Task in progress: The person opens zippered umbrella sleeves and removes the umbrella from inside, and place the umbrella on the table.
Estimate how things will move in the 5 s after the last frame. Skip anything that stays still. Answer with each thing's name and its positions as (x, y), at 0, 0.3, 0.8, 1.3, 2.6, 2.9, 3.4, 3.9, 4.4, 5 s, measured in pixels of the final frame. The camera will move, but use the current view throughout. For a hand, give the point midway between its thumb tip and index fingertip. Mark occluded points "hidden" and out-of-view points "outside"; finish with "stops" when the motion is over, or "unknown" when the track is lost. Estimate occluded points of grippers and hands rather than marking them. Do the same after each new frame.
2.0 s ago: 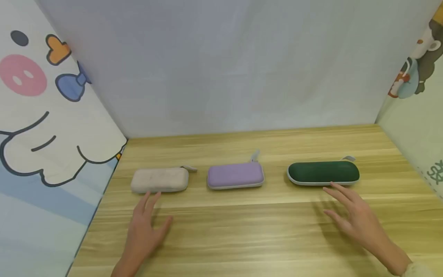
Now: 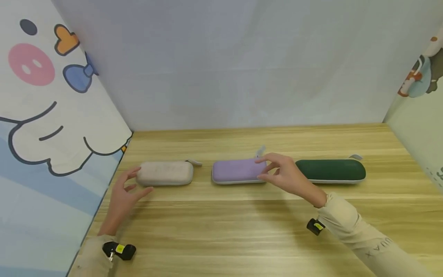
right hand: (251, 168) (244, 167) (231, 164) (215, 162) (192, 159) (192, 158) (194, 158) (193, 158) (192, 156) (196, 158)

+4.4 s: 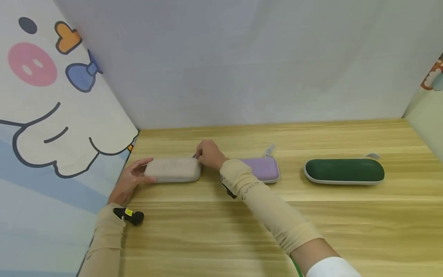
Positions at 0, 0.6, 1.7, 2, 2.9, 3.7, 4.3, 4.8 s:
right hand: (199, 156) (202, 158) (205, 163) (205, 165) (206, 169) (204, 173) (200, 178) (195, 180)

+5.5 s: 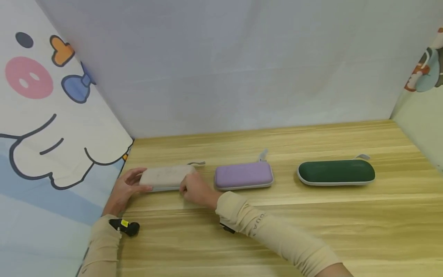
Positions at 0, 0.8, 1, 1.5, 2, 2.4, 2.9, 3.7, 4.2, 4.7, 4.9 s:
left hand: (150, 175) (150, 174) (151, 174) (149, 174) (150, 174) (150, 174) (150, 175) (151, 176) (149, 179) (151, 183) (152, 184)
right hand: (186, 190) (180, 192) (178, 192) (169, 192) (164, 191) (162, 190) (159, 191) (163, 191) (162, 191) (169, 190) (170, 188)

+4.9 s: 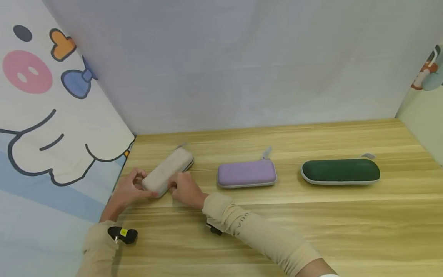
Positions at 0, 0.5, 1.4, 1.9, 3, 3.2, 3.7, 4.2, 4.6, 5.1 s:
left hand: (154, 182) (155, 183) (159, 185) (161, 182) (163, 181) (162, 179) (160, 175) (160, 176) stops
right hand: (172, 186) (174, 183) (177, 183) (178, 186) (181, 188) (181, 188) (181, 187) (180, 188) (182, 187) (186, 185)

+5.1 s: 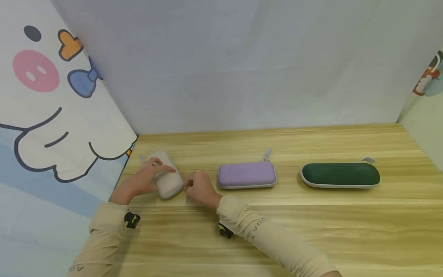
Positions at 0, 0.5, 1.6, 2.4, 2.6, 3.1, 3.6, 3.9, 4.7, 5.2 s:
beige zippered umbrella case: (165, 175) (164, 177) (161, 182) stops
left hand: (164, 177) (168, 178) (172, 177) (148, 180) stops
right hand: (186, 185) (189, 184) (191, 188) (190, 186) (190, 186) (190, 186) (190, 188) (189, 190) (187, 193) (184, 195)

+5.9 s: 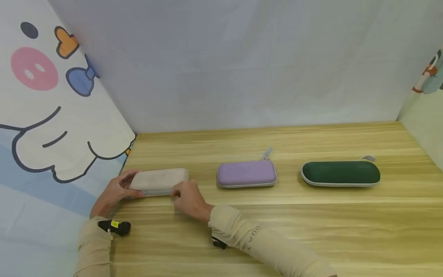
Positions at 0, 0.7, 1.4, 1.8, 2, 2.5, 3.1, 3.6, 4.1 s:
right hand: (176, 194) (166, 195) (163, 196) (158, 196) (155, 196) (157, 194) (165, 187) (182, 164) (188, 166)

